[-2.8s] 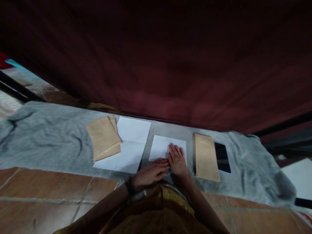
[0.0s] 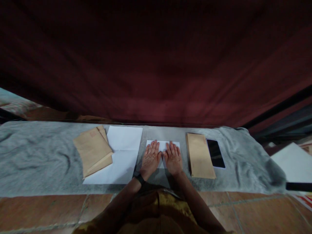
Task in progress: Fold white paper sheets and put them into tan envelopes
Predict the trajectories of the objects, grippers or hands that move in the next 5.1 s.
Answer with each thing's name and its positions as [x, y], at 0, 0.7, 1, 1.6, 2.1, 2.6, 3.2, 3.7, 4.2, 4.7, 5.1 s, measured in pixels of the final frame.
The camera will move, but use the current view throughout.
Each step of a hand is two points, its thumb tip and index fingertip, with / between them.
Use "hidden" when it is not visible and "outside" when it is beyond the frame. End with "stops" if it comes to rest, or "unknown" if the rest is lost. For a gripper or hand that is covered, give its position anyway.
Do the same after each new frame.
folded white paper sheet: [163, 155] [163, 154] [163, 155] [163, 155] [163, 154] [163, 155] [162, 155] [163, 155] [163, 155] [163, 154] [162, 146]
left hand: [159, 154]/[158, 144] [156, 153]/[154, 143] [155, 154]/[155, 144] [157, 154]/[154, 144] [165, 151]/[165, 142] [165, 163]/[167, 153] [162, 180]/[167, 169] [156, 162]/[156, 151] [150, 158]/[148, 148] [151, 153]/[149, 152] [150, 155]/[154, 152]
right hand: [165, 153]/[167, 144] [166, 153]/[170, 144] [160, 154]/[162, 145] [169, 154]/[173, 145] [169, 154]/[173, 145] [170, 154]/[172, 145] [170, 154]/[172, 145] [160, 159]/[160, 150] [168, 159]/[170, 149] [168, 160]/[170, 150] [175, 156]/[182, 145]

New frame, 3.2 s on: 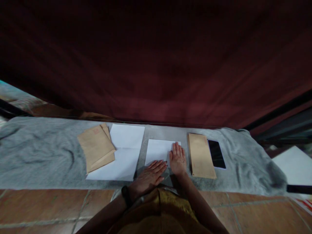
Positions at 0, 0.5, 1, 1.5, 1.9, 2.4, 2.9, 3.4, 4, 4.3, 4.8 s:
folded white paper sheet: [164, 153] [165, 154] [165, 153] [165, 153] [164, 145] [162, 158] [164, 156] [165, 154] stops
left hand: [163, 178]/[168, 168] [158, 161]/[157, 150] [152, 156]/[150, 146] [153, 151]/[151, 150] [153, 153]/[157, 150] [158, 175]/[162, 174] [152, 169]/[153, 169] [153, 154]/[152, 157] [154, 150]/[151, 150] [154, 149]/[152, 149] [158, 150]/[157, 147]
right hand: [172, 153]/[174, 144] [162, 158]/[161, 149] [169, 158]/[171, 148] [170, 158]/[171, 149] [177, 155]/[183, 144] [177, 175]/[167, 168] [175, 175]/[170, 170] [176, 159]/[176, 160] [175, 153]/[176, 150] [164, 158]/[164, 149] [164, 159]/[166, 149]

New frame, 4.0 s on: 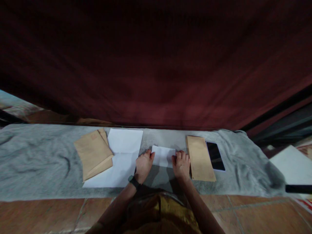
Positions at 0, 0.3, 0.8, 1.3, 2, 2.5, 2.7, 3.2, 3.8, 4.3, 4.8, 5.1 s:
left hand: [153, 154]/[150, 154] [153, 153]/[150, 153] [157, 154]/[156, 151] [160, 160]/[158, 149] [162, 163]/[160, 153] [157, 167]/[164, 162] [157, 161]/[159, 163] [151, 152]/[155, 149] [158, 160]/[160, 150] [156, 160]/[154, 149] [166, 175]/[166, 161] [164, 173]/[164, 161]
right hand: [174, 156]/[175, 154] [163, 163]/[163, 153] [163, 163]/[164, 153] [168, 163]/[170, 152] [165, 170]/[166, 158] [167, 169]/[166, 159] [173, 163]/[169, 160] [174, 154]/[174, 152] [163, 160]/[166, 150] [170, 161]/[174, 151] [169, 164]/[169, 154] [166, 168]/[166, 157]

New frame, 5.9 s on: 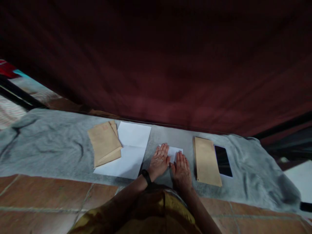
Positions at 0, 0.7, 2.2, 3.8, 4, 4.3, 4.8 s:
folded white paper sheet: [170, 156] [170, 156] [169, 157] [172, 148] stops
tan envelope: [104, 141] [104, 141] [102, 141] [156, 163] [158, 161] stops
left hand: [168, 158]/[169, 147] [163, 156]/[164, 146] [112, 152]/[113, 149] [160, 180]/[168, 151] [161, 175]/[168, 150] [162, 173]/[169, 151] [164, 171]/[171, 153]
right hand: [172, 165]/[177, 155] [173, 165]/[180, 154] [179, 161]/[178, 159] [173, 162]/[169, 161] unknown

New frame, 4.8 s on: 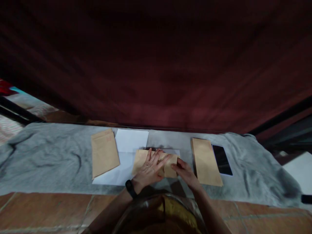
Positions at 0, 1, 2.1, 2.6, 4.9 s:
folded white paper sheet: [170, 152] [170, 152] [170, 157] [179, 151] hidden
tan envelope: [156, 164] [156, 165] [143, 166] [141, 167] [165, 150]
left hand: [164, 176]/[169, 156] [162, 177]/[165, 154] [146, 175]/[149, 154] [143, 176]/[146, 154] [153, 161]/[147, 148]
right hand: [171, 165]/[169, 163] [174, 171]/[174, 172] [175, 160]/[178, 157] [190, 153]/[193, 156] [181, 157]/[177, 158]

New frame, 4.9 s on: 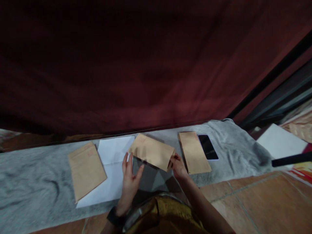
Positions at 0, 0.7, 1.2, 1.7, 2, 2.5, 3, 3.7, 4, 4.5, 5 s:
left hand: [141, 166]/[133, 155] [152, 173]/[151, 164] [149, 166]/[149, 155] [159, 149]/[158, 141] [155, 164]/[157, 154] [154, 181]/[156, 171] [151, 180]/[157, 173] [152, 180]/[156, 173] [152, 180]/[156, 174] [152, 170]/[155, 168] [155, 157]/[154, 148]
right hand: [168, 155]/[165, 156] [169, 167]/[168, 160] [161, 173]/[156, 164] [161, 172]/[156, 166] [161, 172]/[156, 167] [161, 172]/[156, 166] [162, 171]/[157, 166] [163, 170]/[157, 166] [155, 158]/[151, 152] [155, 158]/[153, 149] [160, 166]/[155, 157]

